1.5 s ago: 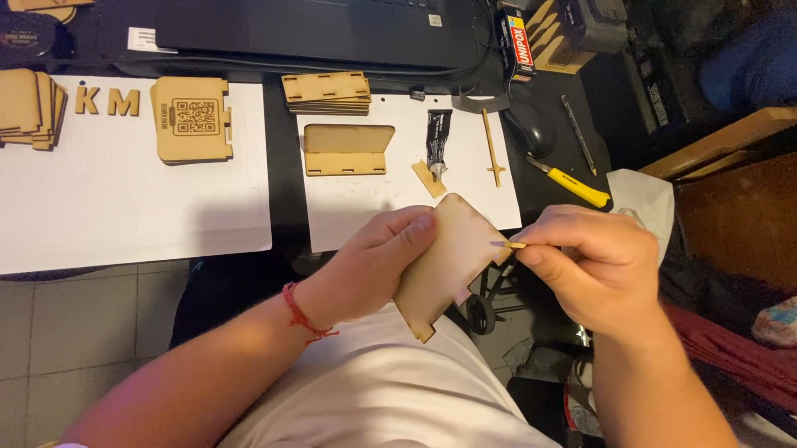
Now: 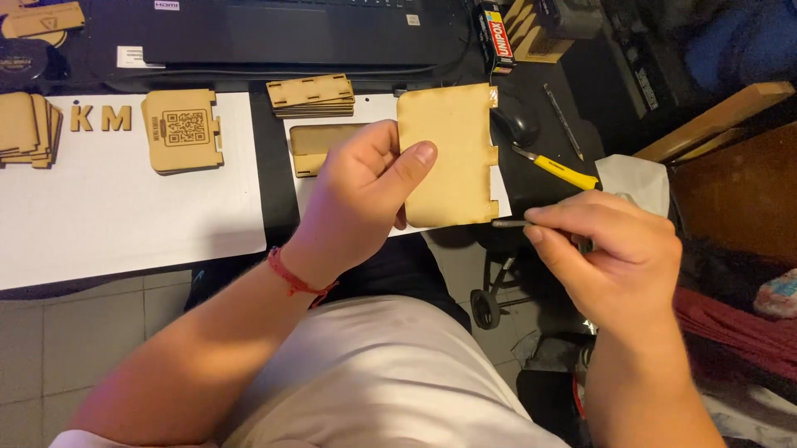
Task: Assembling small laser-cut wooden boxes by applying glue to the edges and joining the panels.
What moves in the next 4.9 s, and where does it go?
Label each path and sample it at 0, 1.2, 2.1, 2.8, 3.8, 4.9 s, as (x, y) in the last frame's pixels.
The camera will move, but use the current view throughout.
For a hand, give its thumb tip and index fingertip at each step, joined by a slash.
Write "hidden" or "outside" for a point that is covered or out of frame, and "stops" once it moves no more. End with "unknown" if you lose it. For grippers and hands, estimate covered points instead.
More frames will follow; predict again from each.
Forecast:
wooden panel with KM 656 lettering: (447, 156) (462, 168) (464, 172) (467, 178) (327, 98) (248, 84)
left hand: (427, 152)/(417, 177) (436, 160)/(438, 193) (439, 166)/(441, 195) (444, 171)/(451, 195) (348, 123)/(355, 132) (218, 44)/(272, 63)
right hand: (531, 219)/(533, 220) (515, 230)/(511, 225) (510, 237)/(501, 231) (517, 237)/(502, 248) (627, 221)/(625, 223) (538, 249)/(537, 249)

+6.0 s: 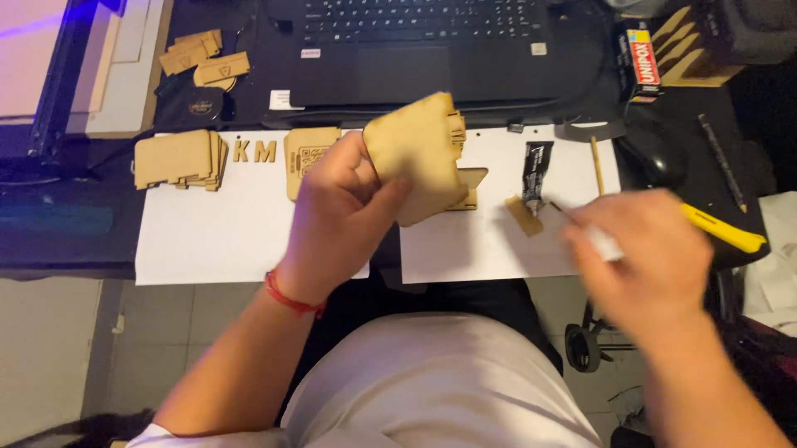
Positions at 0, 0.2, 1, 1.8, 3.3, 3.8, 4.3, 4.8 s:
wooden panel with KM 656 lettering: (416, 157) (443, 161) (500, 220) (484, 192) (607, 137) (601, 143) (603, 150) (604, 150)
small wooden glue applicator stick: (564, 213) (565, 217) (565, 217) (565, 217) (563, 213) (543, 223) stops
left hand: (401, 178)/(399, 163) (452, 190)/(430, 183) (502, 262)/(483, 228) (451, 172)/(463, 164) (594, 140)/(599, 140) (587, 142)/(584, 148) stops
right hand: (572, 225)/(574, 219) (468, 254)/(472, 238) (503, 249)/(515, 259) (520, 169)/(516, 148) (581, 222)/(576, 215) (563, 230)/(557, 221) (563, 228)/(559, 223) (568, 227)/(566, 223)

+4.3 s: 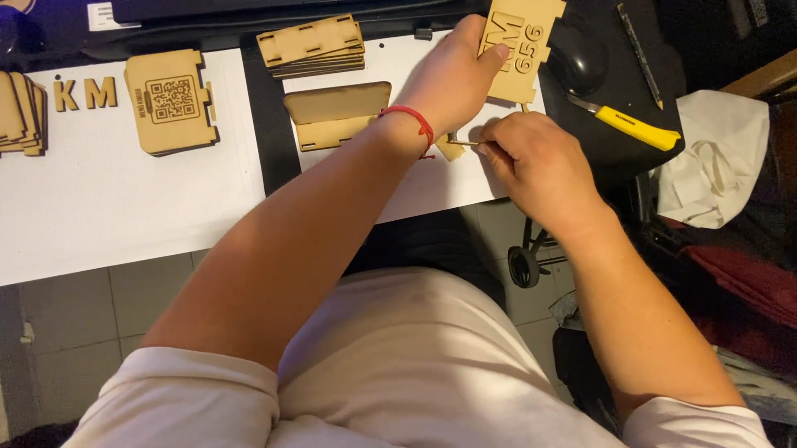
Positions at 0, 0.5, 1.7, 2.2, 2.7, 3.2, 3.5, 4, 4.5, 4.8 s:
wooden panel with KM 656 lettering: (518, 47) (518, 47) (516, 47) (516, 46) (514, 47) (514, 37) (526, 12) (564, 21) (574, 25) (573, 26)
small wooden glue applicator stick: (464, 144) (469, 142) (466, 144) (466, 143) (467, 141) (516, 106) (630, 80) (599, 120) (604, 123) (605, 131)
left hand: (499, 45)/(495, 53) (496, 44)/(496, 50) (496, 47)/(490, 59) (496, 47)/(489, 57) (494, 45)/(490, 56) (490, 37)/(488, 53) (500, 22)/(508, 10) (529, 31)/(561, 4) stops
right hand: (484, 147)/(479, 142) (488, 145)/(486, 140) (490, 146)/(478, 142) (485, 146)/(476, 142) (486, 143)/(478, 141) (534, 115)/(531, 113) (662, 79)/(655, 74) (642, 119)/(627, 117) (652, 121)/(631, 124) (652, 129)/(631, 135)

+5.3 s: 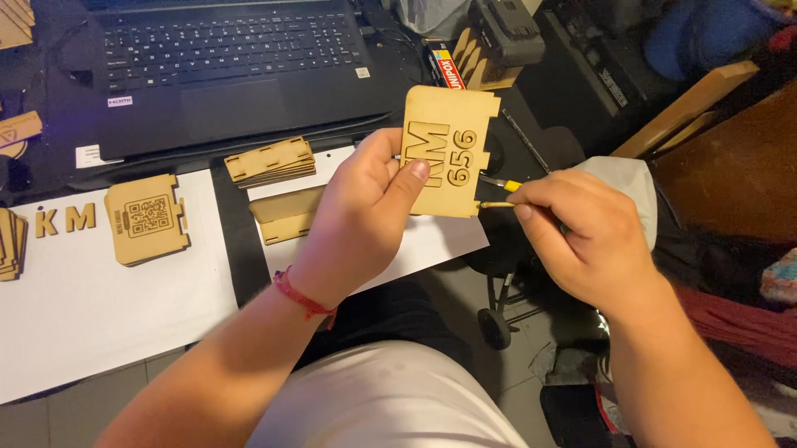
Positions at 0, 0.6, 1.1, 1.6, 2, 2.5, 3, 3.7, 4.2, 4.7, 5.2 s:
wooden panel with KM 656 lettering: (447, 152) (449, 164) (452, 169) (454, 169) (454, 169) (454, 176) (455, 181) (459, 186) (463, 188) stops
small wooden glue applicator stick: (497, 204) (500, 176) (505, 172) (510, 169) (507, 191) (528, 144) (518, 150) (526, 148) (527, 155) (525, 167) (539, 146)
left hand: (423, 165)/(442, 147) (424, 174)/(441, 156) (427, 180)/(443, 164) (430, 180)/(449, 162) (428, 181)/(446, 164) (428, 188)/(445, 171) (430, 193)/(448, 172) (429, 197)/(443, 187) (433, 199)/(450, 187) (433, 203)/(451, 186) (437, 205)/(453, 194)
right hand: (522, 206)/(518, 204) (530, 176)/(521, 179) (539, 171)/(529, 180) (539, 169)/(532, 177) (535, 186)/(525, 193) (554, 144)/(548, 149) (548, 148)/(539, 156) (559, 150)/(546, 156) (554, 157)/(544, 159) (560, 164)/(545, 170) (569, 147)/(557, 155)

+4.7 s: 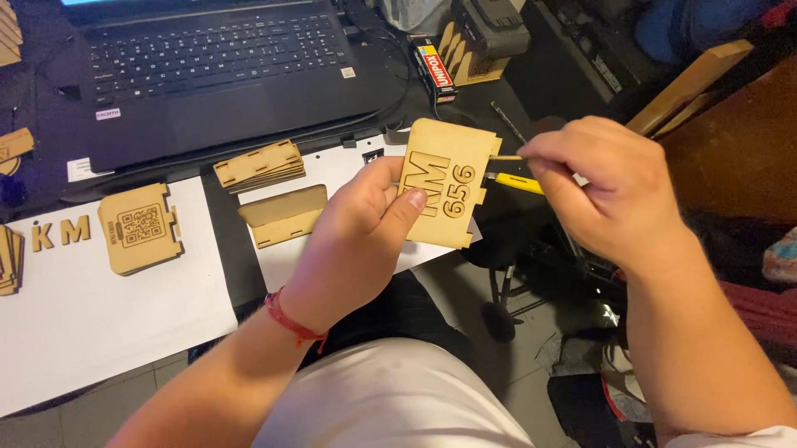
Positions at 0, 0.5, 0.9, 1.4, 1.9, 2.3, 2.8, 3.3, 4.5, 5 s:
wooden panel with KM 656 lettering: (447, 183) (450, 186) (452, 188) (450, 184) (447, 181) (449, 183) (453, 185) (455, 182) (462, 179) (463, 181)
small wooden glue applicator stick: (507, 157) (520, 135) (525, 138) (523, 154) (494, 202) (495, 198) (509, 199) (498, 201) (498, 239) (496, 238)
left hand: (416, 197)/(435, 180) (420, 199)/(437, 187) (422, 200)/(438, 189) (422, 195)/(437, 180) (419, 193)/(433, 182) (423, 196)/(438, 178) (425, 199)/(439, 183) (430, 192)/(446, 176) (438, 190)/(452, 170) (440, 192)/(453, 180)
right hand: (542, 152)/(526, 159) (550, 134)/(539, 143) (553, 135)/(543, 145) (550, 154)/(543, 158) (521, 200)/(509, 200) (521, 196)/(510, 197) (540, 187)/(529, 198) (522, 202)/(515, 199) (522, 241)/(513, 237) (516, 237)/(509, 232)

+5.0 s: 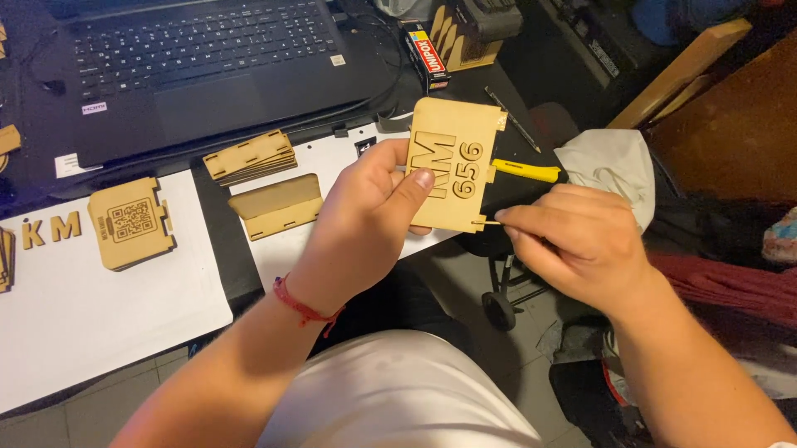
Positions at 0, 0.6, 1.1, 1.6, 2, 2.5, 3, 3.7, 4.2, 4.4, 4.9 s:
wooden panel with KM 656 lettering: (453, 164) (451, 166) (436, 157) (381, 134) (264, 137) (255, 196) (278, 208) (283, 211) stops
small wooden glue applicator stick: (488, 223) (501, 213) (503, 207) (521, 215) (438, 189) (404, 203) hidden hidden hidden hidden hidden
left hand: (429, 176)/(443, 164) (426, 177)/(442, 160) (410, 170)/(424, 158) (353, 150)/(372, 128) (230, 149)/(235, 108) (215, 194)/(237, 165) (264, 206)/(274, 188) (238, 213)/(253, 198) (242, 218)/(256, 207) (245, 217)/(258, 208) (242, 218)/(240, 215)
right hand: (509, 221)/(502, 216) (525, 217)/(517, 214) (525, 210)/(515, 208) (534, 226)/(530, 219) (457, 193)/(446, 189) (421, 204)/(412, 198) (365, 203)/(350, 159) (322, 189)/(309, 185) stops

